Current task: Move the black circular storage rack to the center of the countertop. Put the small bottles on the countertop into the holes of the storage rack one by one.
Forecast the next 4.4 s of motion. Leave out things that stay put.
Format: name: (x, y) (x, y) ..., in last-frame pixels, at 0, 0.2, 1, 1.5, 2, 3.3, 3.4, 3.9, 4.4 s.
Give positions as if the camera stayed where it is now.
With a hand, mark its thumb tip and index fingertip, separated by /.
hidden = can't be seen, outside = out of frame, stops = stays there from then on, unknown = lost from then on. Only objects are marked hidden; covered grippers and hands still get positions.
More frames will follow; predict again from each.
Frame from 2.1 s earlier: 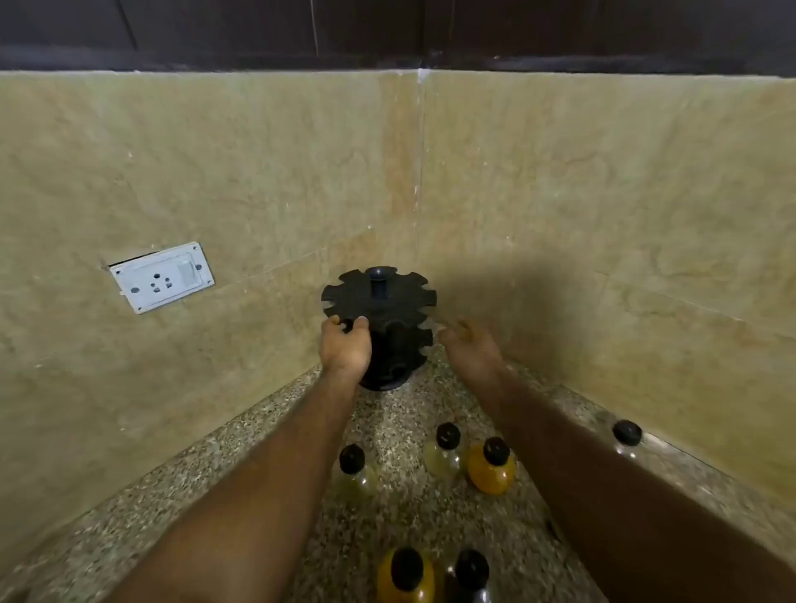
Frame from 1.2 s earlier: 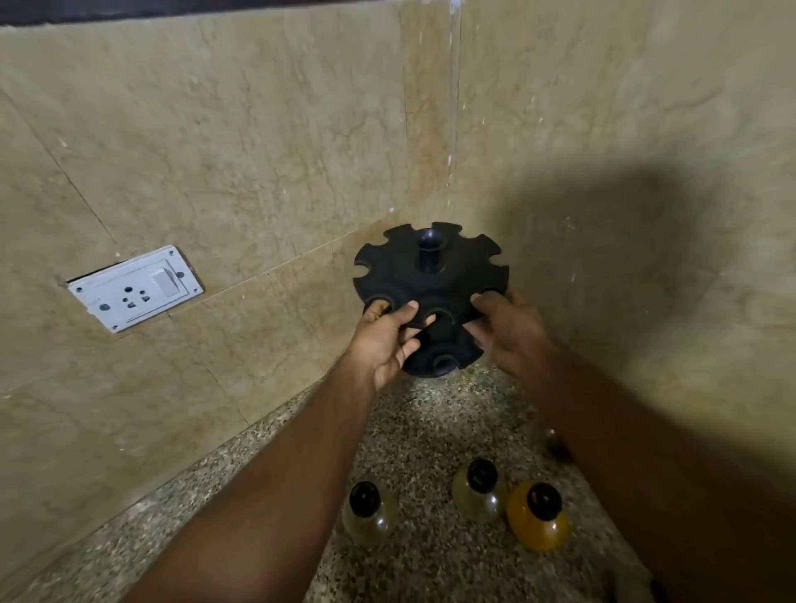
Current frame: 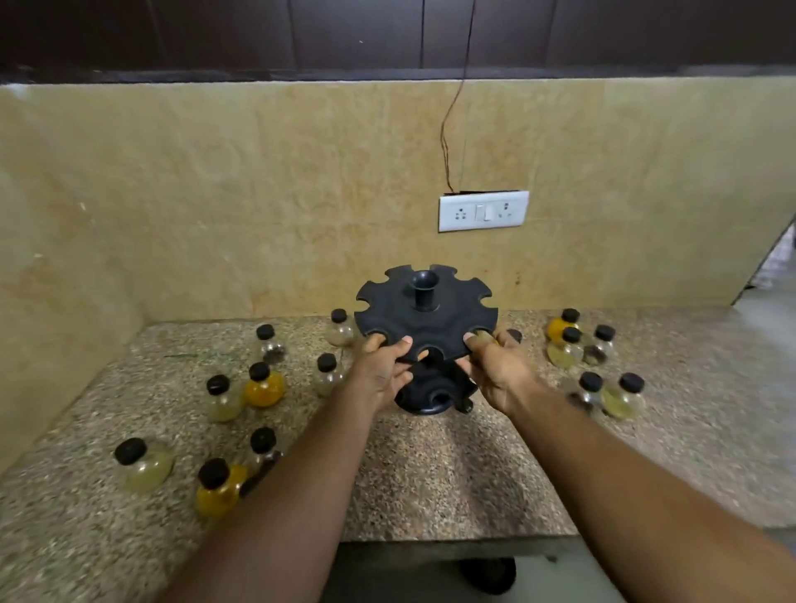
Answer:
black circular storage rack: (427, 329) (431, 349) (425, 349) (446, 351) (441, 351) (441, 351) (441, 351) (441, 352) (451, 349)
clear bottle with dark contents: (585, 395) (585, 395) (585, 395) (585, 395) (585, 395) (566, 400) (556, 397) (482, 418) (476, 415)
left hand: (413, 340)/(407, 330) (418, 364)/(413, 354) (417, 360)/(402, 352) (437, 362)/(431, 354) (495, 416)/(482, 399) (579, 442)/(546, 406) (552, 404)/(529, 393) (472, 402)/(477, 410) (481, 403)/(483, 409)
right hand: (466, 337)/(471, 322) (470, 362)/(476, 344) (465, 352)/(467, 339) (482, 359)/(484, 348) (527, 376)/(520, 379) (581, 388)/(584, 372) (569, 384)/(574, 369) (509, 405)/(497, 381) (498, 404)/(496, 378)

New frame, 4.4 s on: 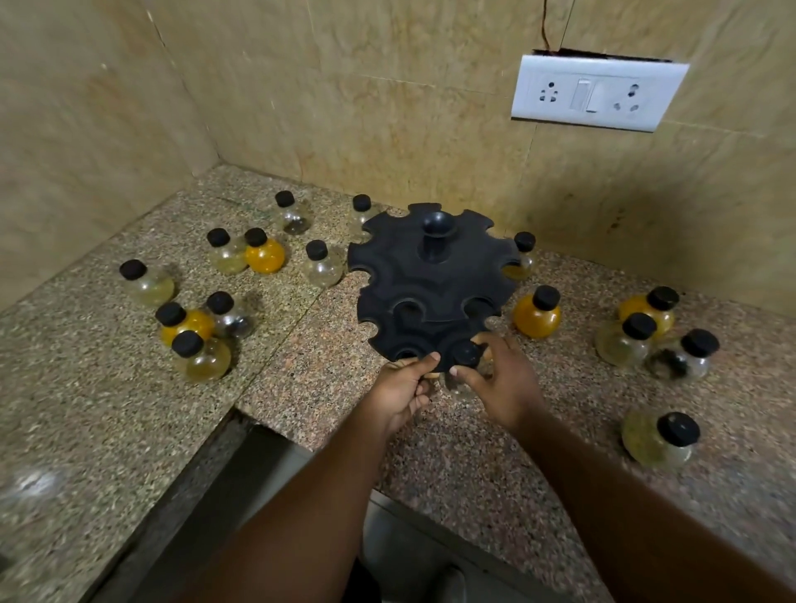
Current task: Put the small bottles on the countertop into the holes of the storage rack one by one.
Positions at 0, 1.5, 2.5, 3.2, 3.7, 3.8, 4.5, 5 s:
black circular storage rack: (433, 283) (415, 278) (432, 285) (435, 280) (439, 274) stops
clear bottle with dark contents: (463, 366) (423, 347) stops
pale yellow round bottle: (659, 439) (660, 438) (501, 370) (467, 374) (473, 361) (472, 361) (464, 361) (464, 361)
left hand: (439, 358)/(438, 366) (581, 521)/(606, 430) (467, 353)/(489, 369) (445, 364)/(451, 381) (453, 372)/(463, 379) (465, 385)/(480, 396) (565, 415)/(520, 340) (565, 390)/(513, 337)
right hand: (454, 370)/(475, 339) (658, 438)/(710, 422) (494, 378)/(509, 349) (458, 375)/(475, 346) (459, 368)/(472, 336) (469, 368)/(481, 335) (549, 314)/(571, 280) (541, 310)/(550, 290)

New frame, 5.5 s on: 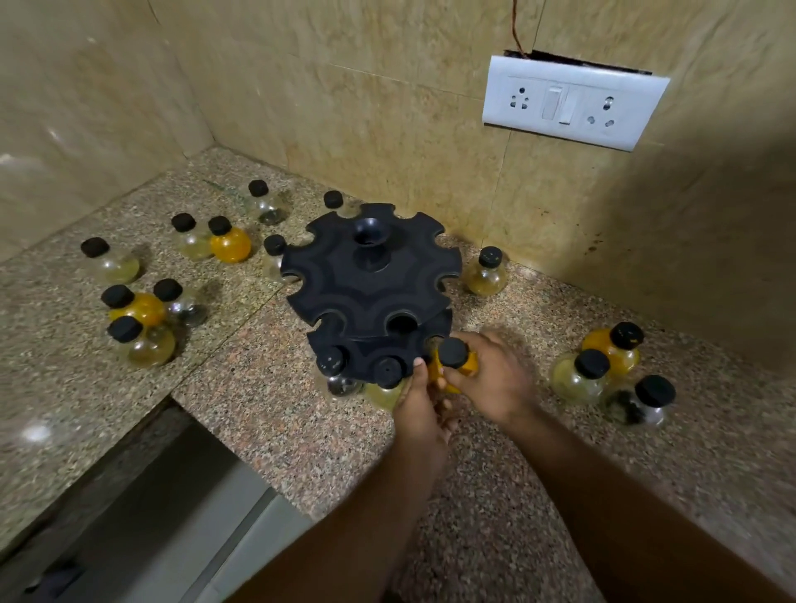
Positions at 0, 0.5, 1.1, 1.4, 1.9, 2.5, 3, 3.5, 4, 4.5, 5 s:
orange round bottle: (453, 363) (420, 376) (360, 380) stops
pale yellow round bottle: (581, 375) (581, 375) (581, 375) (581, 375) (576, 375) (529, 361) (436, 376) (422, 368) (431, 364) (390, 372) (390, 372)
left hand: (423, 361)/(443, 373) (388, 375)/(398, 396) (435, 415)/(445, 437) (525, 455)/(508, 398) (533, 438)/(530, 364) (489, 344)/(474, 342) (405, 375)/(420, 381) (391, 375)/(398, 386) (403, 384)/(413, 392) (528, 417)/(531, 415) (581, 450)/(582, 382)
right hand: (442, 369)/(453, 337) (408, 378)/(422, 345) (438, 384)/(457, 347) (532, 402)/(569, 373) (562, 372)/(609, 354) (531, 362)/(558, 339) (426, 388)/(433, 351) (409, 373)/(424, 339) (412, 370)/(437, 340) (568, 402)/(601, 406) (629, 393)/(678, 388)

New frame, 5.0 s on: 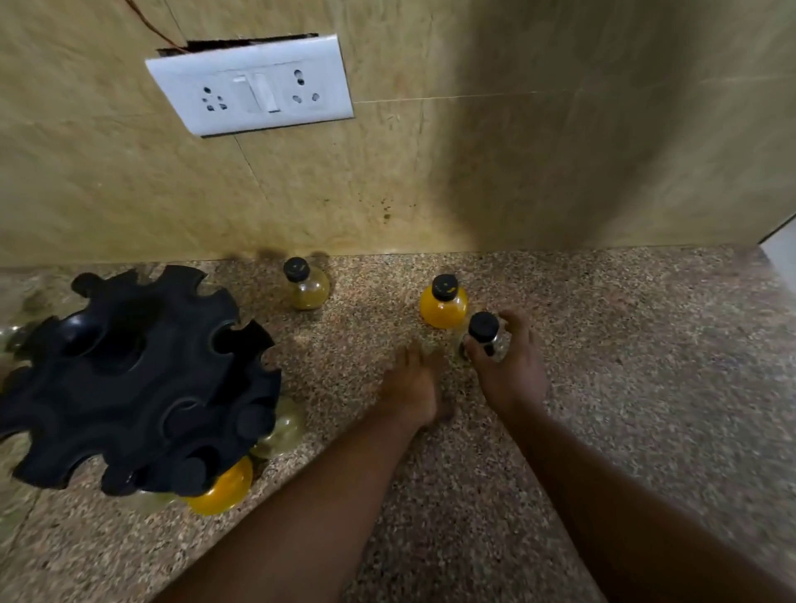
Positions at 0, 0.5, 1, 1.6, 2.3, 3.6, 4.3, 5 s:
black circular storage rack: (137, 379) (137, 379) (155, 376) (149, 376) (139, 380) (139, 380) (145, 380) (138, 377)
clear bottle with dark contents: (484, 337) (451, 341) (317, 396) (259, 427) (180, 475) stops
orange round bottle: (443, 302) (443, 302) (443, 302) (443, 302) (443, 302) (417, 316) (298, 405) (291, 401)
left hand: (457, 410)/(435, 344) (396, 350)/(385, 335) (252, 415)/(285, 423) (230, 449)/(247, 464) (354, 411)/(363, 410) (351, 328)/(341, 331) (238, 438)/(259, 432) (227, 448)/(242, 457)
right hand: (466, 341)/(500, 314) (435, 349)/(462, 323) (311, 414)/(311, 368) (254, 435)/(253, 387) (362, 378)/(375, 347) (401, 322)/(420, 290) (263, 446)/(261, 399) (234, 445)/(247, 370)

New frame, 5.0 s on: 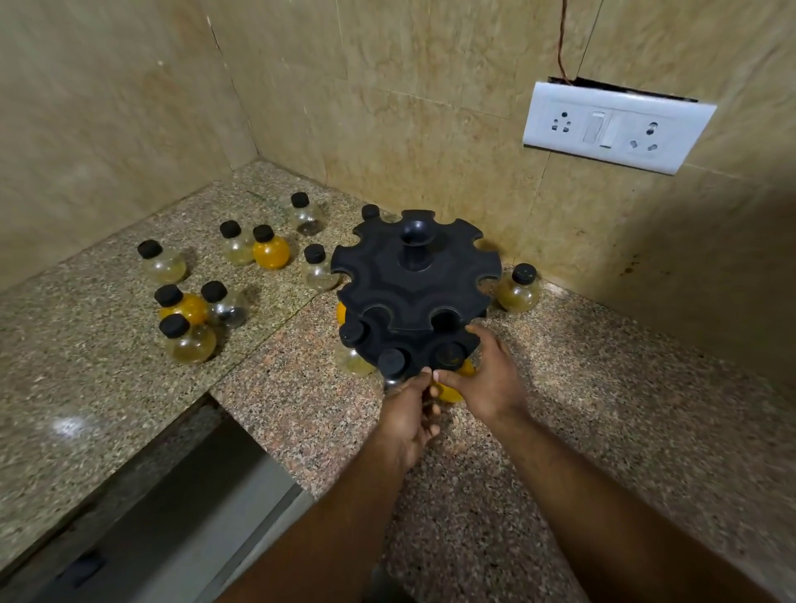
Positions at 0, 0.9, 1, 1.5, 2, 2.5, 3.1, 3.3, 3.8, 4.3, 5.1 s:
orange round bottle: (453, 373) (400, 379) stops
olive-yellow round bottle: (519, 288) (519, 288) (523, 288) (537, 306) (554, 356) (480, 369) (454, 372) (454, 372) (435, 379) (385, 380) (339, 364)
left hand: (429, 371)/(439, 384) (550, 307)/(512, 274) (552, 296)/(518, 262) (554, 298)/(550, 275) (528, 334)/(510, 333) (441, 362)/(460, 366) (424, 369)/(431, 385) (426, 370)/(436, 384) (406, 365)/(413, 381) (369, 352)/(371, 360) (281, 357)/(287, 365)
right hand: (434, 372)/(468, 326) (554, 361)/(588, 339) (551, 360)/(586, 337) (561, 344)/(598, 322) (546, 350)/(555, 339) (471, 378)/(482, 344) (440, 377)/(460, 345) (436, 375)/(458, 345) (421, 386)/(451, 346) (372, 381)/(414, 350) (290, 385)/(316, 363)

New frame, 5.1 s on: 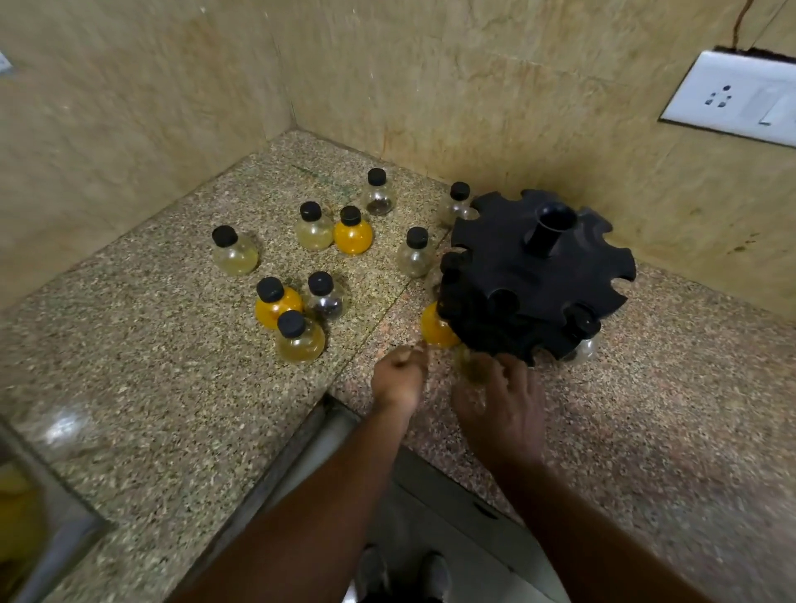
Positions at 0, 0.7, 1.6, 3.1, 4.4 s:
black circular storage rack: (532, 274) (532, 274) (532, 274) (533, 273) (561, 277)
olive-yellow round bottle: (298, 337) (300, 336) (482, 394) (537, 367) (510, 365)
left hand: (417, 353)/(424, 360) (307, 335)/(273, 314) (493, 405)/(483, 372) (511, 355)/(523, 372) (406, 279)/(392, 261)
right hand: (457, 384)/(478, 359) (346, 395)/(368, 357) (493, 412)/(505, 377) (531, 364)/(558, 342) (375, 347)/(397, 317)

